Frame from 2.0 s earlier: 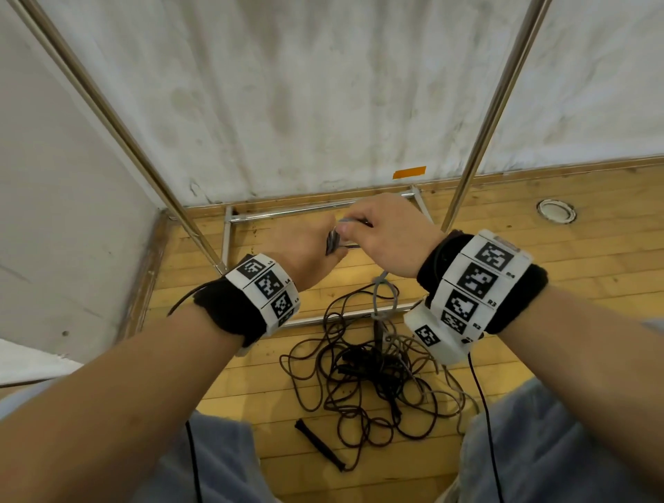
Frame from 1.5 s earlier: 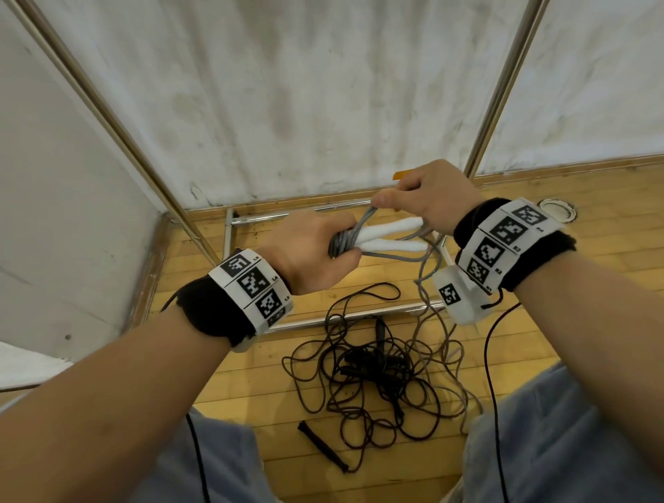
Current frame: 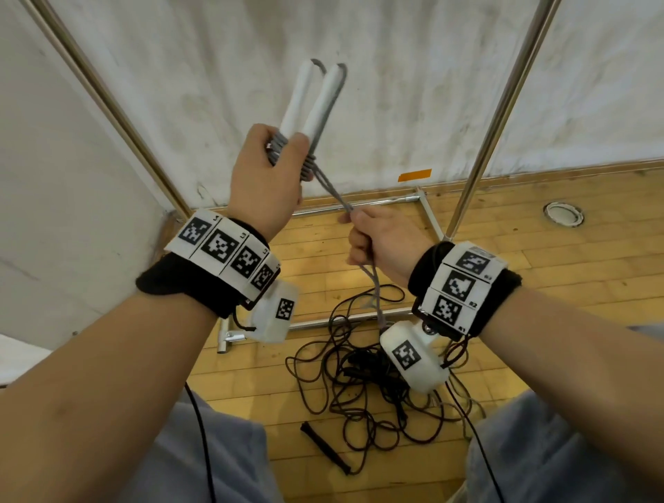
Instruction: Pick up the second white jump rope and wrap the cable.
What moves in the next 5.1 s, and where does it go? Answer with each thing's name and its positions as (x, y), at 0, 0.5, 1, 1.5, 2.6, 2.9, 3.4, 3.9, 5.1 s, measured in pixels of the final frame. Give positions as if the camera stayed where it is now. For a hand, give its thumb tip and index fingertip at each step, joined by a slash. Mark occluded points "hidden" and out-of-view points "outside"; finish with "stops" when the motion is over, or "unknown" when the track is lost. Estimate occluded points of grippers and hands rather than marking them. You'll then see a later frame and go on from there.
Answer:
white jump rope with gray cord: (295, 150) (314, 209) (361, 250) (360, 240) (320, 164) (325, 181) (329, 200) (358, 242) (337, 191)
left hand: (303, 134)/(295, 148) (318, 214)/(308, 200) (378, 264)/(360, 251) (379, 248)/(377, 245) (335, 155)/(325, 147) (337, 178)/(321, 162) (335, 207)/(322, 192) (381, 257)/(354, 248) (360, 183)/(353, 182)
right hand: (352, 212)/(339, 223) (344, 226)/(368, 246) (368, 199)/(378, 220) (390, 211)/(401, 232) (352, 221)/(354, 238) (357, 217)/(362, 245) (351, 213)/(376, 239) (357, 199)/(373, 215) (350, 215)/(339, 216)

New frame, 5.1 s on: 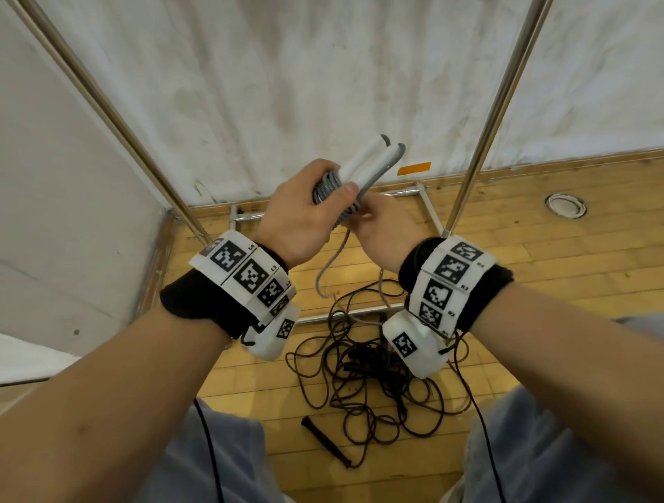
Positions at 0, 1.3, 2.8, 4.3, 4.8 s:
white jump rope with gray cord: (331, 187) (321, 212) (330, 182) (334, 220) (363, 239)
left hand: (353, 178)/(346, 177) (330, 221)/(321, 206) (358, 179)/(345, 164) (348, 230)/(341, 217) (394, 260)/(367, 250)
right hand: (345, 210)/(334, 211) (347, 223)/(364, 239) (363, 199)/(351, 214) (347, 229)/(364, 252) (378, 183)/(383, 206)

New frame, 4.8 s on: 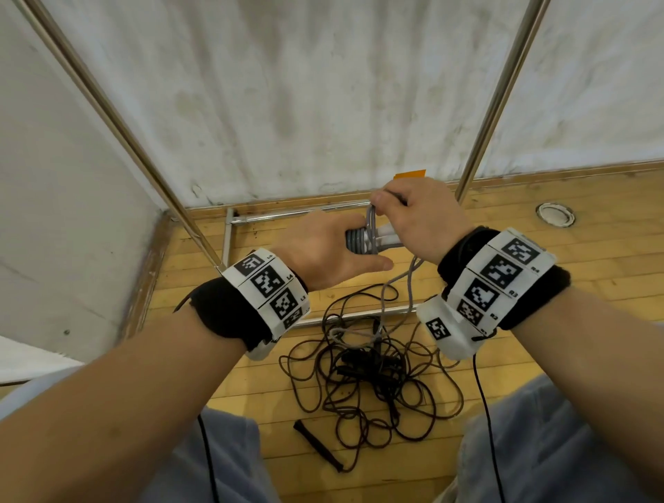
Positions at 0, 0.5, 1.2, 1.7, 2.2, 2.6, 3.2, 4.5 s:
white jump rope with gray cord: (359, 241) (354, 232) (336, 192) (309, 182) (323, 222) (349, 247) (351, 236) (323, 222)
left hand: (389, 262)/(363, 252) (385, 240)/(378, 231) (357, 180)/(348, 187) (328, 172)/(323, 166) (334, 226)/(326, 221) (364, 258)/(367, 240) (384, 244)/(369, 244) (334, 227)/(331, 207)
right hand: (374, 186)/(378, 210) (370, 193)/(377, 222) (348, 218)/(335, 228) (352, 210)/(354, 238) (342, 249)/(364, 263) (355, 211)/(375, 234) (361, 187)/(364, 210) (351, 221)/(367, 241)

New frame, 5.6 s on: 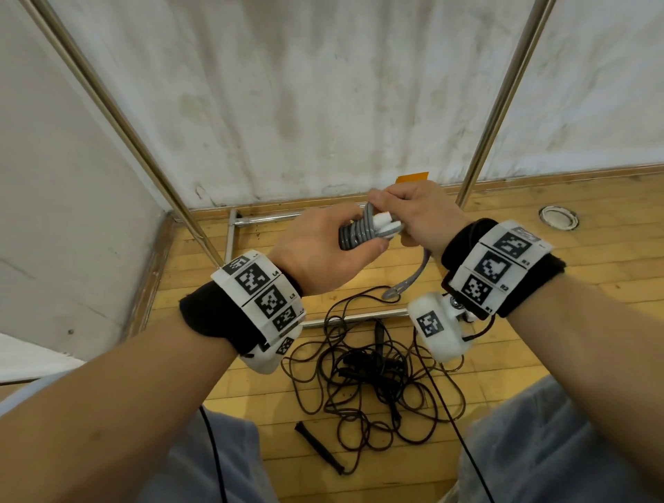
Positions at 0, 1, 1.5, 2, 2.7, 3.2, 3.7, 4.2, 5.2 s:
white jump rope with gray cord: (356, 232) (315, 186) (319, 206) (336, 233) (362, 237) (337, 186) (360, 203) (344, 213) (342, 189)
left hand: (386, 239)/(364, 240) (339, 171)/(328, 178) (336, 203)/(320, 194) (351, 232)/(341, 236) (389, 249)/(378, 245) (366, 178)/(350, 196) (375, 207)/(366, 180) (367, 191)/(342, 176) (356, 182)/(346, 149)
right hand: (366, 185)/(373, 218) (353, 229)/(344, 243) (346, 230)/(359, 247) (353, 229)/(359, 238) (362, 192)/(378, 206) (361, 200)/(361, 217) (383, 207)/(369, 215) (370, 196)/(361, 189) (366, 192)/(361, 183)

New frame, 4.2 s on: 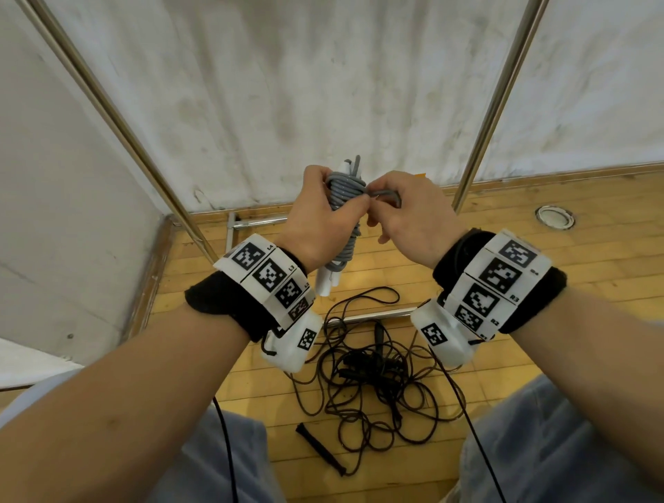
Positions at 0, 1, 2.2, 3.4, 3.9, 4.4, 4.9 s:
white jump rope with gray cord: (343, 213) (341, 190) (351, 224) (356, 221) (352, 223) (361, 224) (352, 221)
left hand: (365, 191)/(340, 177) (354, 182)/(345, 150) (363, 198)/(361, 174) (369, 184)/(364, 168) (361, 182)/(363, 172) (365, 191)/(373, 184) (356, 172)/(366, 181)
right hand: (369, 196)/(359, 189) (365, 192)/(359, 183) (370, 197)/(381, 190) (376, 190)/(382, 186) (366, 191)/(377, 186) (377, 191)/(393, 193) (373, 182)/(372, 189)

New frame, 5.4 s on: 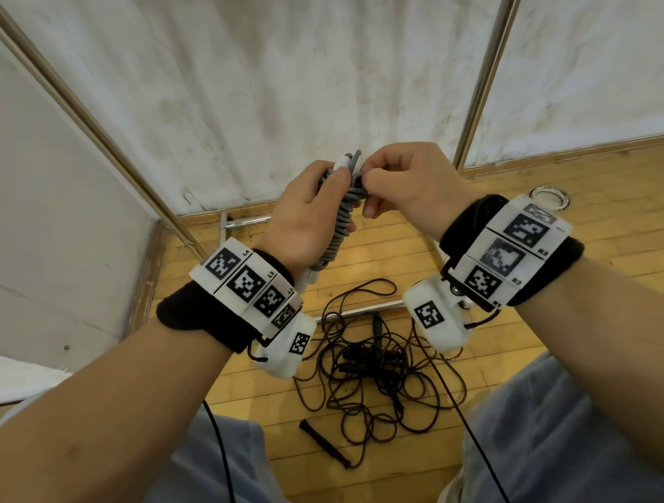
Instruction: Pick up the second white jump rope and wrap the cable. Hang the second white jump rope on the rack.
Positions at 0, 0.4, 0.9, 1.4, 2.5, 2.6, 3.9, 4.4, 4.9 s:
white jump rope with gray cord: (341, 214) (331, 187) (330, 192) (341, 212) (327, 220) (324, 225) (309, 177) outside hidden
left hand: (340, 163)/(353, 179) (345, 175)/(344, 173) (359, 179)/(343, 181) (359, 162)/(347, 174) (353, 180)/(339, 196) (348, 172)/(338, 195) (331, 86)/(327, 70) unknown
right hand: (363, 181)/(358, 187) (343, 178)/(350, 186) (363, 183)/(349, 190) (369, 178)/(357, 184) (371, 169)/(357, 178) (371, 169)/(357, 179) (336, 25)/(329, 33) unknown

